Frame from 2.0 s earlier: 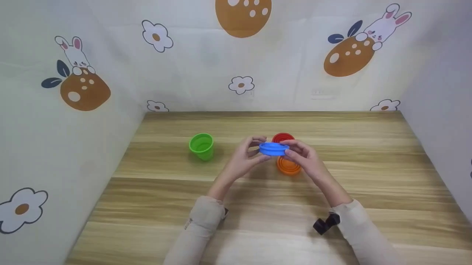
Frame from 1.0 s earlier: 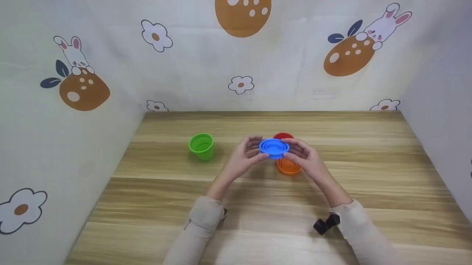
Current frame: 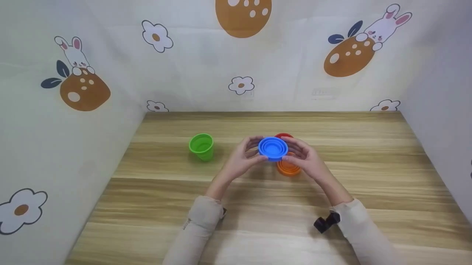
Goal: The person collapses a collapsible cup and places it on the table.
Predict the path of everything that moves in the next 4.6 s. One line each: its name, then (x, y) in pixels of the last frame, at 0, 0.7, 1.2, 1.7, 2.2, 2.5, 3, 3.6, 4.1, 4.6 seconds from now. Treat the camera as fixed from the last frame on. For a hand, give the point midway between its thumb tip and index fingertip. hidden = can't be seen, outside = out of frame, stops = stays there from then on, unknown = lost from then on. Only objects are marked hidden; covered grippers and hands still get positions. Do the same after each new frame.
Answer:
blue collapsible cup: (273, 149) (271, 148) (268, 150) (266, 153) (263, 158) stops
left hand: (262, 149) (260, 148) (258, 151) (257, 154) (255, 160) (256, 162) (252, 157) (247, 151) (239, 144) (220, 138)
right hand: (280, 149) (276, 149) (273, 151) (270, 155) (269, 160) (269, 162) (269, 160) (266, 157) (260, 153) (243, 152)

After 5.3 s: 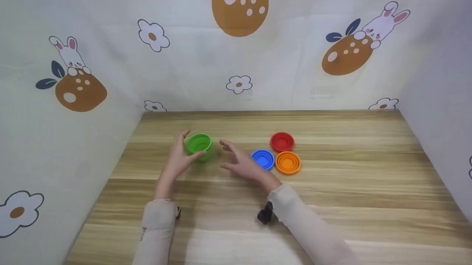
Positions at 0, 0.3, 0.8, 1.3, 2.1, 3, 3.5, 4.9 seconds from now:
green collapsible cup: (198, 146) (200, 146) (202, 147) (209, 145) (235, 143) (260, 155) (265, 162) (269, 163)
left hand: (194, 142) (191, 148) (192, 147) (200, 145) (225, 141) (250, 149) (259, 156) (258, 157)
right hand: (218, 154) (213, 157) (212, 158) (220, 156) (250, 146) (264, 156) (269, 159) (271, 157)

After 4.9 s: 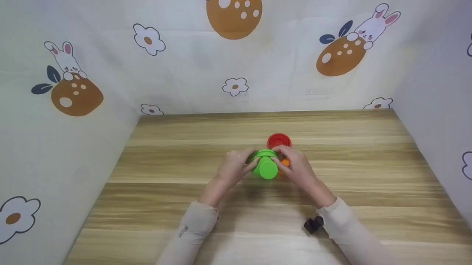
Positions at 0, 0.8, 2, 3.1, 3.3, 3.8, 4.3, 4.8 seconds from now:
green collapsible cup: (265, 163) (260, 160) (264, 158) (271, 159) (271, 164) (270, 159) stops
left hand: (255, 158) (250, 153) (254, 155) (261, 157) (265, 159) (261, 156) (265, 157) (266, 153)
right hand: (268, 158) (264, 156) (272, 154) (273, 154) (272, 156) (276, 154) (278, 151) (273, 152)

